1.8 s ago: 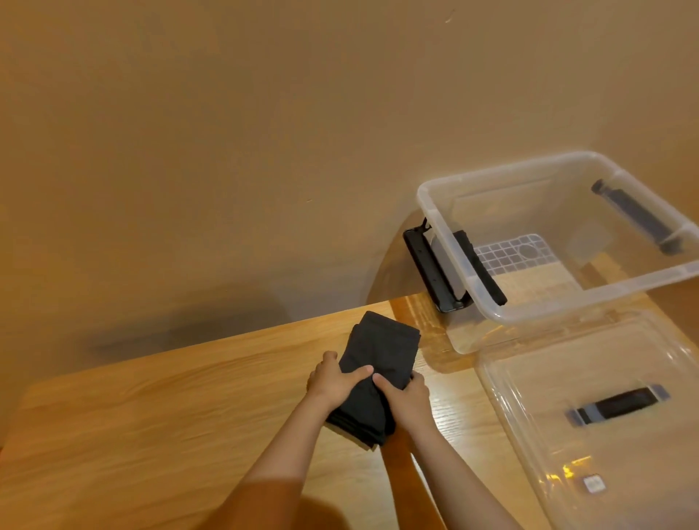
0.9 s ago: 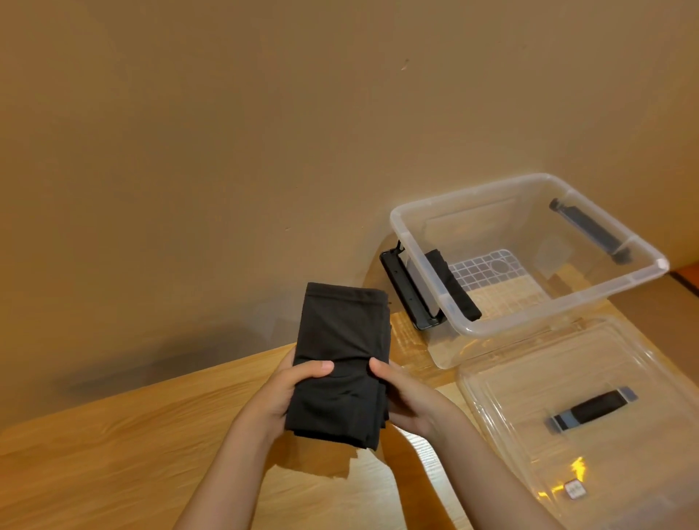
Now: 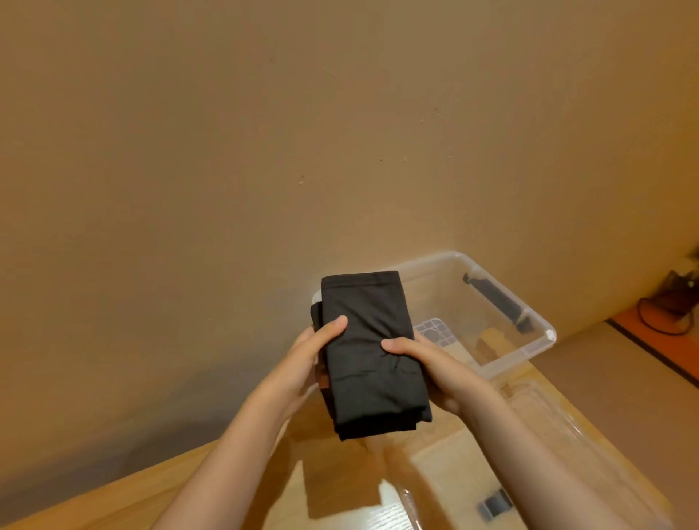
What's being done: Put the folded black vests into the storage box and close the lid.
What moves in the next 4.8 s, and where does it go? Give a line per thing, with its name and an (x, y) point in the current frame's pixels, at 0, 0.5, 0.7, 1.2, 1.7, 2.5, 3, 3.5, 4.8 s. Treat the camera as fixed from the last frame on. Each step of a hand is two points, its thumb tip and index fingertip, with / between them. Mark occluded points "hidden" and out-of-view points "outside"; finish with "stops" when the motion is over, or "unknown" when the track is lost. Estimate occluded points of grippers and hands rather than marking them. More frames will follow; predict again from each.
folded black vest: (370, 354) (437, 311) (429, 325) (425, 341) (423, 349) (422, 344) (414, 354) (416, 349) (426, 349)
left hand: (351, 322)/(350, 324) (418, 287)/(403, 294) (412, 301)/(394, 309) (407, 314)/(380, 322) (403, 321)/(373, 328) (390, 351)/(359, 334) (384, 349)/(358, 334) (421, 354)/(388, 322) (428, 318)/(396, 282)
right hand: (380, 348)/(371, 330) (444, 300)/(432, 314) (433, 314)/(428, 331) (425, 332)/(426, 347) (420, 338)/(420, 345) (423, 325)/(419, 336) (407, 337)/(410, 334) (413, 355)/(396, 309) (417, 313)/(403, 278)

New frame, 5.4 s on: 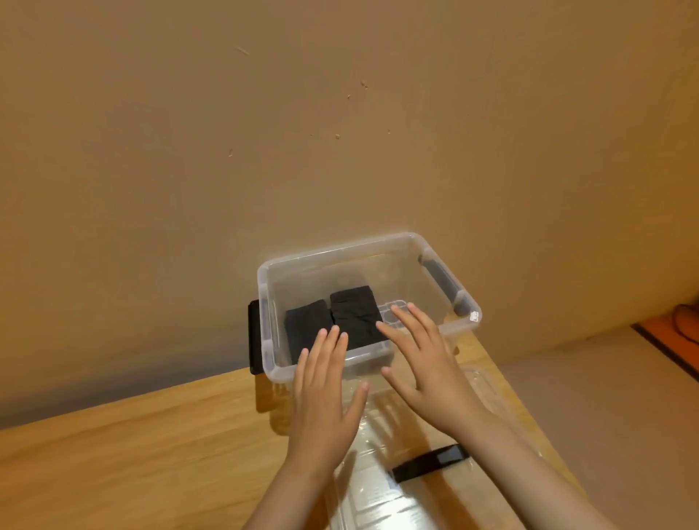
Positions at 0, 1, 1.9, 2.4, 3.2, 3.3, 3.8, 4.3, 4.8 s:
clear plastic lid with black handle: (431, 461) (428, 468) (465, 410) (374, 315) (371, 317) (372, 317) (371, 325) (371, 336) (362, 335)
left hand: (368, 378)/(345, 328) (411, 478)/(403, 455) (475, 439)/(451, 423) (360, 306)/(345, 299) (343, 287)/(331, 277) (343, 288)/(330, 280) (344, 304)/(332, 295) (343, 319)/(326, 292) (268, 327)/(237, 327)
right hand: (381, 364)/(375, 321) (444, 523)/(432, 487) (496, 432)/(482, 403) (378, 306)/(371, 293) (355, 288)/(353, 283) (355, 288)/(353, 284) (356, 301)/(353, 293) (358, 323)/(355, 298) (445, 296)/(461, 281)

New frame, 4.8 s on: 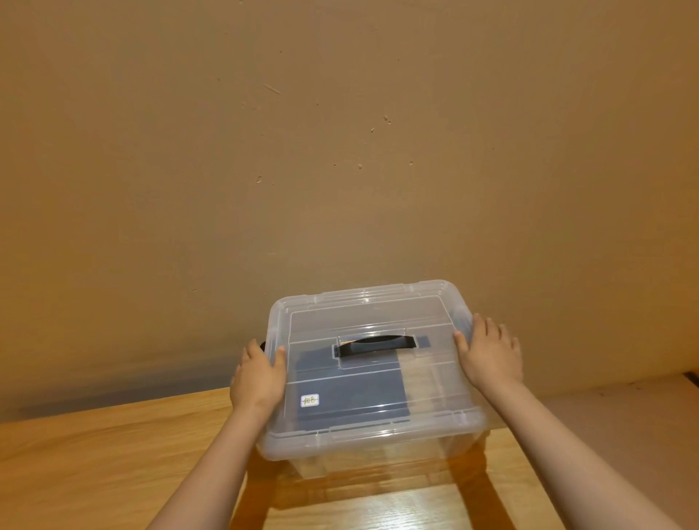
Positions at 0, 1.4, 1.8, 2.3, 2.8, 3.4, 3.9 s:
folded black vest: (376, 387) (376, 387) (376, 387) (376, 387) (377, 385) (325, 410) (201, 434)
clear plastic lid with black handle: (375, 360) (375, 359) (375, 358) (375, 360) (379, 361) (343, 385) (214, 406)
clear plastic storage box: (375, 388) (375, 388) (375, 388) (377, 390) (383, 398) (349, 426) (213, 447)
left hand: (279, 346)/(252, 343) (280, 349)/(266, 336) (279, 349)/(266, 333) (279, 352)/(258, 339) (340, 379)/(318, 342) (296, 413)/(274, 373) (162, 438)/(152, 390)
right hand: (459, 330)/(478, 315) (470, 328)/(487, 336) (469, 328)/(482, 309) (468, 330)/(477, 312) (397, 359)/(404, 327) (326, 421)/(346, 374) (168, 466)/(226, 390)

